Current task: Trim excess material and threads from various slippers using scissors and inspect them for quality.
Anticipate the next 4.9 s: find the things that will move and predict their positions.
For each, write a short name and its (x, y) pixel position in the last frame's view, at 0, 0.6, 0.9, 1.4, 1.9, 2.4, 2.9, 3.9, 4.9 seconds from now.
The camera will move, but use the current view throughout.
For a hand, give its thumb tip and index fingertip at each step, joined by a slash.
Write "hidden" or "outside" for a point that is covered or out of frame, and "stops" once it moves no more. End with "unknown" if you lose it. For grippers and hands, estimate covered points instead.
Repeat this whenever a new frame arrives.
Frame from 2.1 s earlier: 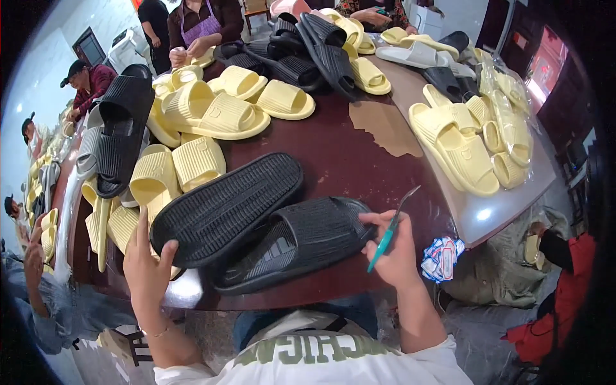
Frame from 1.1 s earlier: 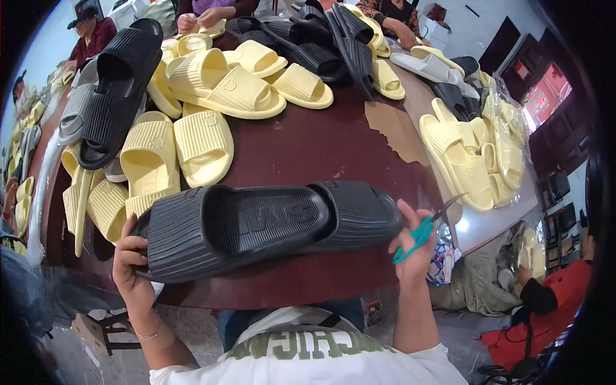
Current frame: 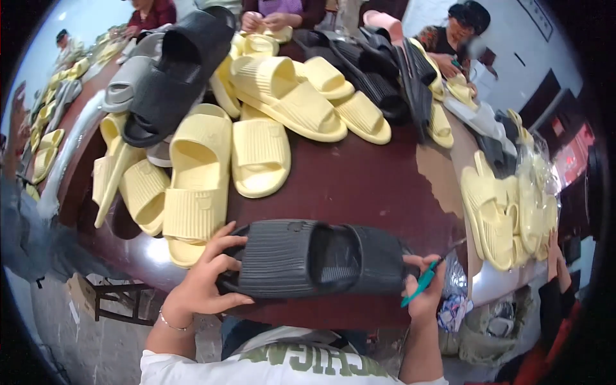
teal-handled scissors: (425, 278) (433, 268) (432, 268) (429, 270) (410, 266) (403, 268) (419, 286) (438, 272) (432, 279)
black ribbed slipper: (294, 258) (293, 267) (261, 240) (73, 108) (80, 143) (91, 170) stops
black ribbed slipper: (368, 260) (376, 258) (341, 236) (105, 52) (89, 109) (99, 133) stops
black textured slipper: (416, 98) (416, 98) (416, 98) (416, 98) (416, 98) (416, 98) (416, 98) (356, 251) (353, 264)
black textured slipper: (417, 69) (417, 69) (417, 69) (417, 69) (417, 69) (417, 69) (417, 69) (427, 243) (395, 243)
blue-bordered size sticker: hidden hidden hidden hidden hidden hidden hidden (405, 248) (389, 269)
left hand: (252, 304)/(238, 271) (256, 306)/(253, 276) (241, 292)/(229, 264) (90, 167)/(73, 163) (74, 177)/(71, 172) (230, 190)/(247, 149) (416, 152)/(417, 118) (243, 257)/(248, 254) (363, 290)/(378, 279)
right hand: (407, 279)/(422, 258) (415, 268)/(435, 246) (416, 264)/(435, 247) (412, 267)/(431, 247) (395, 272)/(418, 248) (385, 276)/(411, 252) (400, 290)/(418, 269) (432, 270)/(437, 258) (414, 278)/(424, 264)

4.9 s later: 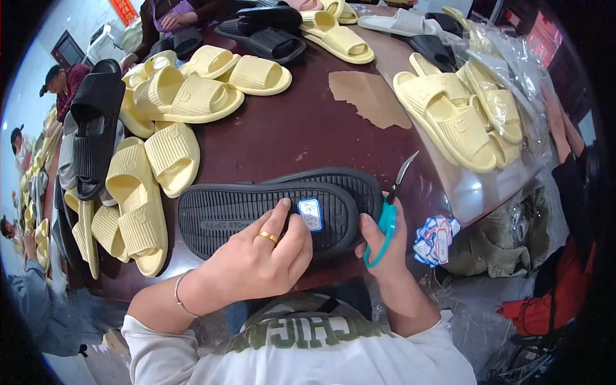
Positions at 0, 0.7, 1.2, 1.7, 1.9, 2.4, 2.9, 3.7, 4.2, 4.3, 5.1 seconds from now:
teal-handled scissors: (389, 210) (382, 207) (377, 207) (391, 197) (392, 211) (432, 209) (411, 211) (412, 210) (396, 209) (396, 208) (408, 212)
black textured slipper: (265, 221) (270, 221) (259, 221) (262, 225) (274, 225) (185, 220) (189, 180) stops
black textured slipper: (332, 183) (333, 181) (326, 181) (328, 181) (347, 186) (325, 185) (303, 224) (312, 225) (288, 223) (288, 223) (293, 226)
blue-bordered size sticker: (309, 215) (297, 188) (441, 235) hidden hidden hidden hidden hidden hidden hidden hidden
blue-bordered size sticker: hidden hidden hidden hidden hidden (251, 163) (228, 246) (235, 237) (381, 270) (427, 262) hidden
left hand: (288, 245)/(297, 229) (285, 215)/(283, 199) (435, 274)/(440, 263) (381, 289)/(425, 266) (312, 260)/(347, 198) (239, 249)/(267, 182) (214, 236)/(221, 225) (225, 256)/(226, 245) (349, 290)/(353, 290) (400, 297)/(400, 286) (394, 306)/(419, 289)
right hand: (360, 214)/(376, 194) (354, 211)/(370, 192) (348, 209)/(368, 192) (353, 219)/(377, 195) (364, 213)/(376, 193) (412, 195)/(416, 182) (397, 207)/(395, 187) (396, 204)/(396, 188) (371, 210)/(383, 193) (371, 211)/(385, 194) (378, 207)/(388, 191)

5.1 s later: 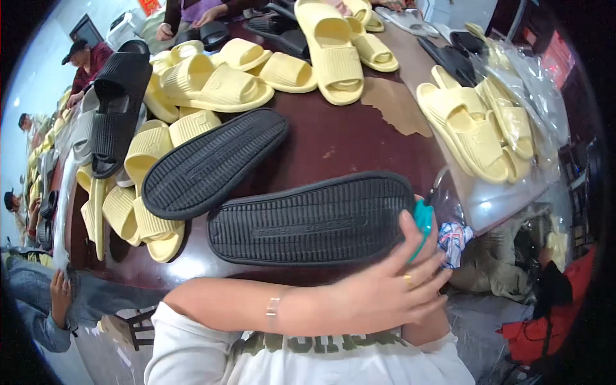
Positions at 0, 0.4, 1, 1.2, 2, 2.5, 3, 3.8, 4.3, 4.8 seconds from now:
teal-handled scissors: (424, 214) (424, 213) (429, 205) (429, 202) (419, 186) (403, 202) (393, 221) (376, 211) (356, 218) (346, 216)
black textured slipper: (214, 164) (213, 162) (184, 189) (170, 204) (145, 226) (194, 257) (202, 247) (93, 185) (59, 185) (61, 216)
black textured slipper: (313, 221) (311, 222) (324, 201) (327, 191) (317, 183) (309, 227) (308, 229) (143, 110) (62, 141) (64, 185)
left hand: (409, 302)/(434, 285) (173, 219)/(180, 178) (111, 236)/(94, 217) (105, 249)/(89, 230) (103, 248)/(92, 232) (131, 249)/(117, 230) (155, 244)/(146, 226) (101, 216)/(91, 201) (68, 219)/(68, 218) (62, 214)/(53, 212)
right hand: (397, 207)/(406, 193) (406, 209)/(406, 190) (417, 201)/(414, 178) (407, 216)/(421, 172) (399, 189)/(417, 159) (378, 214)/(392, 182) (368, 223)/(381, 193) (359, 216)/(371, 177) (349, 232)/(357, 200) (341, 228)/(352, 197)

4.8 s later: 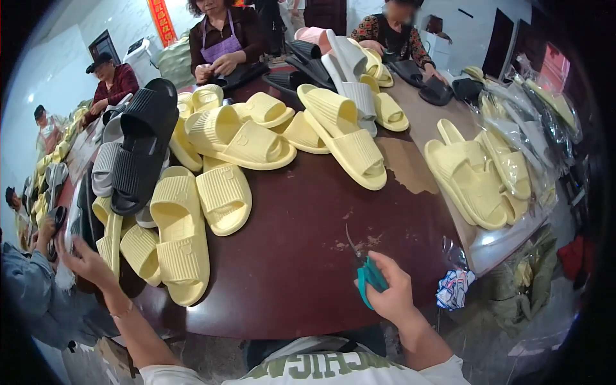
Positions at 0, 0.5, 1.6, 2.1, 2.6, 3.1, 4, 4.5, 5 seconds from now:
teal-handled scissors: (366, 269) (384, 260) (415, 269) (426, 268) (411, 249) (424, 251) (342, 275) (332, 269) (324, 268)
yellow ribbed slipper: (356, 152) (352, 151) (285, 259) (220, 240) (309, 245) (314, 212) (290, 227) (285, 223) (282, 223)
yellow ribbed slipper: (332, 117) (331, 116) (344, 281) (336, 303) (335, 294) (336, 273) (217, 247) (217, 251) (211, 250)
red-bordered size sticker: hidden hidden hidden hidden hidden hidden (316, 285) (309, 286) (299, 287)
red-bordered size sticker: hidden hidden hidden hidden hidden hidden (264, 312) (256, 313) (251, 306)
left hand: (74, 239)/(63, 234) (363, 163)/(328, 144) (231, 264)/(237, 250) (164, 189)/(170, 171) (305, 254)/(304, 221) (320, 275)/(324, 238) (238, 224)/(266, 212) (228, 234)/(243, 235) (218, 239)/(242, 228)
right hand: (361, 280)/(372, 253) (373, 270)/(386, 245) (394, 274)/(415, 248) (409, 266)/(426, 243) (396, 254)/(412, 234) (405, 252)/(423, 233) (326, 287)/(340, 255) (319, 278)/(334, 248) (312, 278)/(327, 250)

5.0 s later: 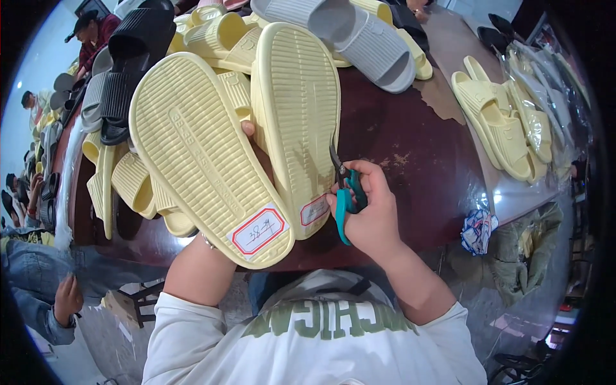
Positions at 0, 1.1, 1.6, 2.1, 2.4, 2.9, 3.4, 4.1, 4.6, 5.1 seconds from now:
teal-handled scissors: (345, 188) (357, 243) (282, 196) (283, 198) (313, 272) (507, 222) (488, 227) (438, 222) (446, 227) (444, 240)
yellow ribbed slipper: (298, 125) (267, 120) (279, 92) (280, 93) (287, 114) (261, 100) (334, 111) (321, 155) (321, 160) (280, 115)
yellow ribbed slipper: (207, 159) (187, 158) (187, 158) (189, 157) (201, 154) (170, 154) (244, 194) (350, 263) (350, 266) (330, 228)
red-bordered size sticker: (315, 210) (287, 277) hidden hidden hidden hidden hidden hidden hidden hidden
red-bordered size sticker: (258, 232) (235, 214) (251, 236) (258, 237) (261, 279) (487, 229) hidden hidden hidden hidden
left hand: (218, 147)/(248, 132) (192, 139)/(226, 124) (191, 146)/(243, 129) (192, 153)/(244, 137) (212, 145)/(241, 124) (220, 132)/(243, 112) (257, 146)/(258, 128) (307, 216)/(319, 207) (304, 221)/(326, 210) (272, 192)/(282, 178)
right hand: (330, 199)/(349, 167) (320, 270)/(324, 222) (268, 217)/(277, 168) (271, 218)/(279, 173) (291, 291)/(290, 241) (491, 228)/(507, 209) (487, 230)/(501, 217) (415, 239)/(449, 193) (425, 243)/(457, 197) (422, 262)/(452, 213)

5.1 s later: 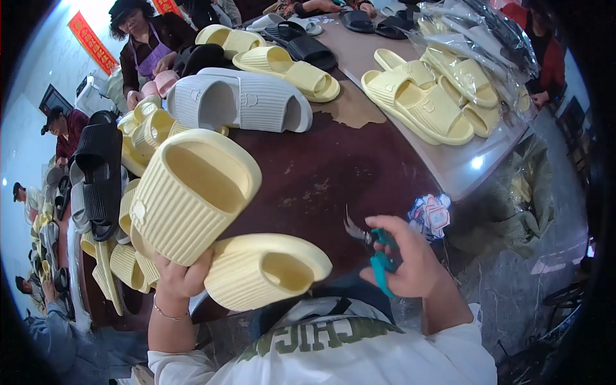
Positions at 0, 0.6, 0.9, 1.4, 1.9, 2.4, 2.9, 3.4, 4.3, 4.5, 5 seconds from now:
teal-handled scissors: (373, 248) (359, 262) (368, 260) (363, 247) (363, 249) (361, 250) (358, 251) (361, 249) (418, 224) (420, 225) (349, 265)
yellow ribbed slipper: (194, 195) (183, 198) (200, 217) (220, 248) (216, 243) (218, 243) (219, 242) (239, 212) (271, 217) (266, 210) (212, 173)
yellow ribbed slipper: (265, 269) (256, 268) (265, 281) (279, 303) (276, 303) (278, 303) (279, 303) (289, 279) (322, 252) (319, 243) (292, 249)
left hand: (210, 254)/(210, 242) (196, 250)/(198, 240) (204, 267)/(210, 254) (227, 290)/(241, 269) (220, 289)/(235, 268) (220, 290)/(237, 271) (223, 289)/(238, 269) (259, 269)/(262, 246) (229, 259)/(224, 229) (238, 266)/(233, 243) (268, 266)/(220, 241)
right hand: (360, 275)/(371, 220) (350, 285)/(355, 238) (355, 283)/(362, 236) (355, 269)/(364, 219) (352, 272)/(363, 223) (346, 273)/(357, 225) (345, 272)/(356, 225) (345, 265)/(348, 231) (399, 231)/(408, 209) (399, 229)/(410, 206) (325, 280)/(333, 244)

